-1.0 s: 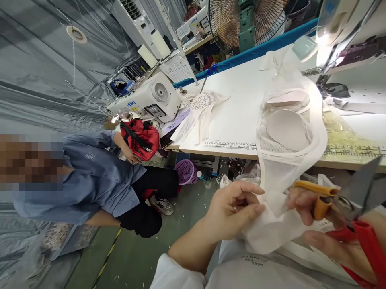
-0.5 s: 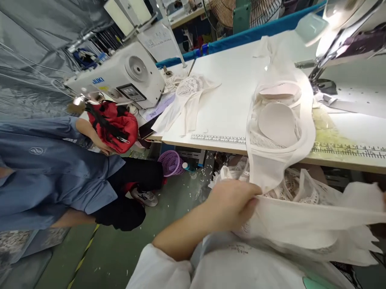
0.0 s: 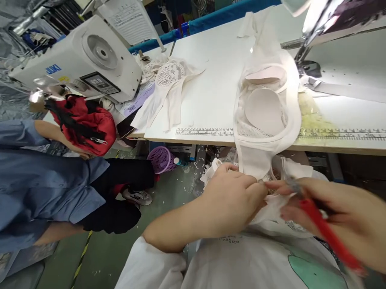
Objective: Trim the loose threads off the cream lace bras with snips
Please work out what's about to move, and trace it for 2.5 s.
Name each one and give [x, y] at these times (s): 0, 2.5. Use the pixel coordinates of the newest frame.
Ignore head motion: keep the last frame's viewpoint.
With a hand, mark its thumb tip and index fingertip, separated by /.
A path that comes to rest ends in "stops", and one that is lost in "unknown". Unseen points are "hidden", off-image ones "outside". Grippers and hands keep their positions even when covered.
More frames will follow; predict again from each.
cream lace bra: [274, 215] [310, 254]
left hand: [266, 200]/[262, 199] [311, 217]/[310, 187]

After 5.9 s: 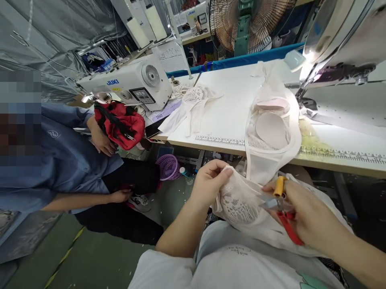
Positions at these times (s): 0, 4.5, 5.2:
red and yellow handled scissors: [281, 206] outside hidden
cream lace bra: [256, 210] [265, 185] [272, 196]
left hand: [235, 170]/[229, 173] [216, 160]/[208, 165] [221, 162]/[215, 163]
right hand: [274, 204]/[264, 191] [353, 191]/[353, 196] unknown

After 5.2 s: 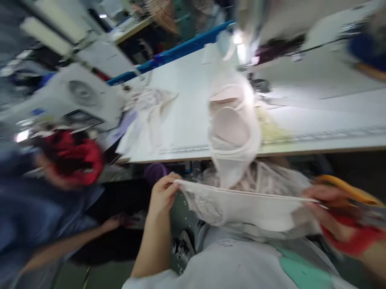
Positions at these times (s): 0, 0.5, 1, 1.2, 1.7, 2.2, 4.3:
red and yellow handled scissors: hidden hidden [319, 200] [325, 210] [335, 204] [308, 205] [306, 207]
cream lace bra: [241, 209] [208, 252] [244, 218] [254, 215] [260, 208] [258, 210] [245, 221]
left hand: [184, 185]/[180, 185] [165, 225]/[168, 217] [205, 184]/[203, 183] [273, 207]/[273, 207] [284, 203]/[282, 206] [268, 197]/[268, 203] [243, 199]/[235, 198]

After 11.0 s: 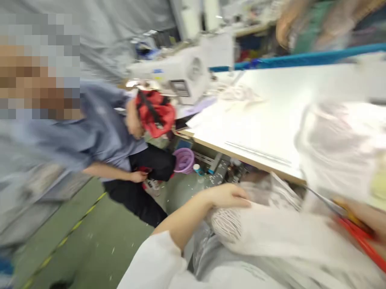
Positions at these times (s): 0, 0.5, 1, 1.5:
red and yellow handled scissors: hidden [336, 221] [323, 196] [324, 197]
cream lace bra: [283, 233] [309, 243] [360, 262] [382, 274]
left hand: [252, 211]/[249, 216] [315, 229]/[307, 225] [319, 218]/[295, 211] [332, 220]/[303, 212]

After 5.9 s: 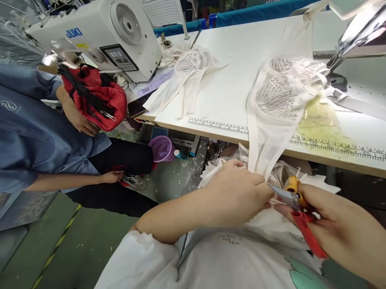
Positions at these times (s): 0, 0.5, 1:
cream lace bra: [271, 221] [253, 217] [284, 222]
left hand: [269, 203]/[258, 200] [234, 191]/[233, 191] [297, 191]/[306, 160]

